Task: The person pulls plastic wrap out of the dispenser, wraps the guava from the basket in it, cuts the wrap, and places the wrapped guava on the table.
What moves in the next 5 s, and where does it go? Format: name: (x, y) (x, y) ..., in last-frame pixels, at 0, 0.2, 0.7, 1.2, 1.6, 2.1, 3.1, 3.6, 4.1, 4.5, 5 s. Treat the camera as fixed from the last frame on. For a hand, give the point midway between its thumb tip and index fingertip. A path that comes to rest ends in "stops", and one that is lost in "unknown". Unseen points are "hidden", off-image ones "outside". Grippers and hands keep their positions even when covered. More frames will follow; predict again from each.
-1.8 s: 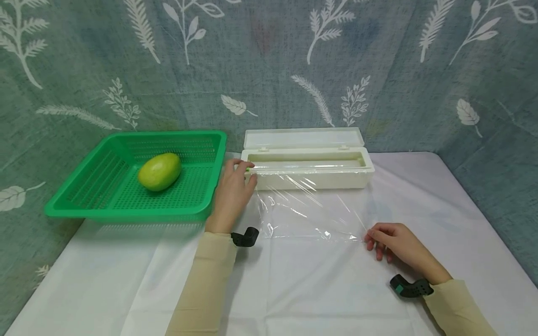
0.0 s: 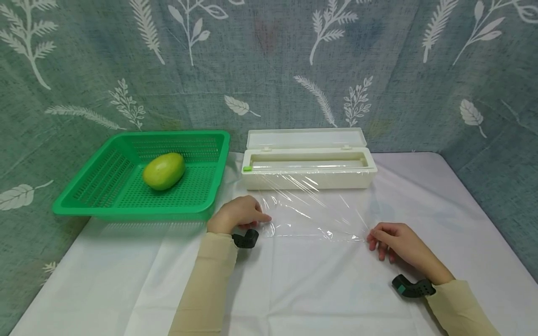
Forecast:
clear plastic wrap sheet: (314, 207) (315, 207) (317, 206) (317, 203) (317, 201) (316, 198) (317, 189) (318, 188) (321, 186) stops
left hand: (254, 222) (256, 221) (259, 216) (261, 208) (260, 212) (253, 209) (243, 188) (242, 179) (243, 177) stops

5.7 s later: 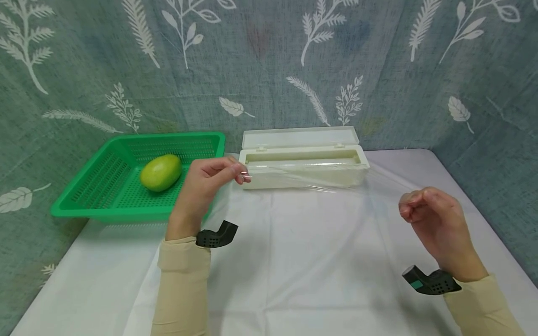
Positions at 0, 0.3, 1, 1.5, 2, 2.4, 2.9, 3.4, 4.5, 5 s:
clear plastic wrap sheet: (315, 181) (316, 181) (315, 194) (316, 208) (313, 213) stops
left hand: (231, 176) (229, 174) (223, 212) (231, 246) (236, 257) (239, 256) (240, 258) stops
right hand: (404, 201) (405, 206) (398, 219) (390, 240) (377, 248) (369, 255) (365, 259) stops

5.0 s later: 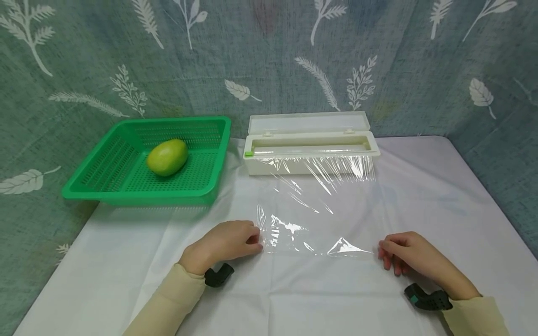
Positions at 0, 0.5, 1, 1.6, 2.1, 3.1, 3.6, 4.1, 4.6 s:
left hand: (245, 248) (238, 230) (260, 196) (237, 171) (215, 147) (188, 162) (193, 166) (162, 161) (159, 153)

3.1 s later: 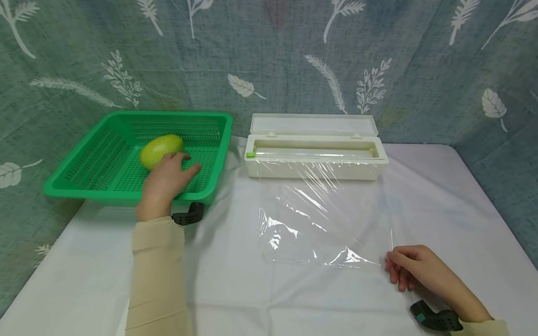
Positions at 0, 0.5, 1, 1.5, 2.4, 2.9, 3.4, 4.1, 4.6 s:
green guava: (161, 151) (161, 151) (162, 153) (166, 152) (172, 153) (173, 158) (178, 162) (183, 169) (185, 165)
left hand: (186, 161) (192, 166) (158, 159) (155, 150) (163, 152) (165, 154) (168, 161) (176, 162) (179, 160)

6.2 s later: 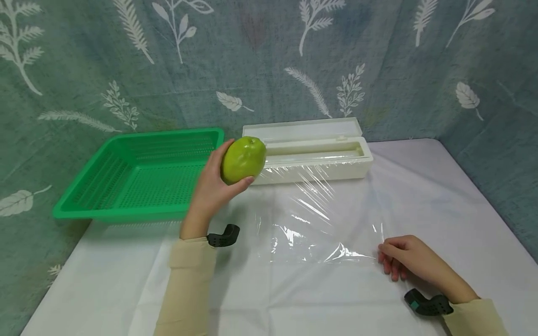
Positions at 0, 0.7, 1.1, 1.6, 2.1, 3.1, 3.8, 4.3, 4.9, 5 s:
green guava: (244, 161) (287, 183) (309, 197) (309, 199) (310, 203) stops
clear plastic wrap sheet: (316, 211) (315, 212) (317, 217) (317, 219) stops
left hand: (235, 159) (278, 182) (298, 197) (300, 199) (301, 202) stops

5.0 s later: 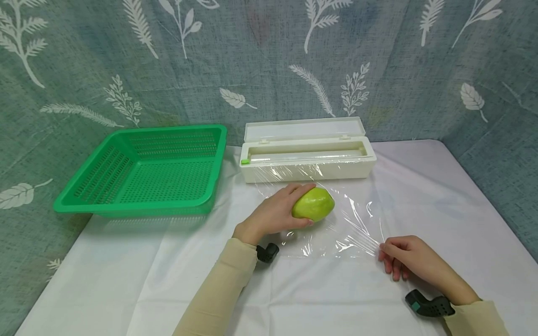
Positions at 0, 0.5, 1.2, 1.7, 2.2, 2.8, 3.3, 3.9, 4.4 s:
clear plastic wrap sheet: (323, 220) (322, 220) (323, 219) (323, 219) (323, 219) (324, 220) (324, 219) (323, 216) (315, 206)

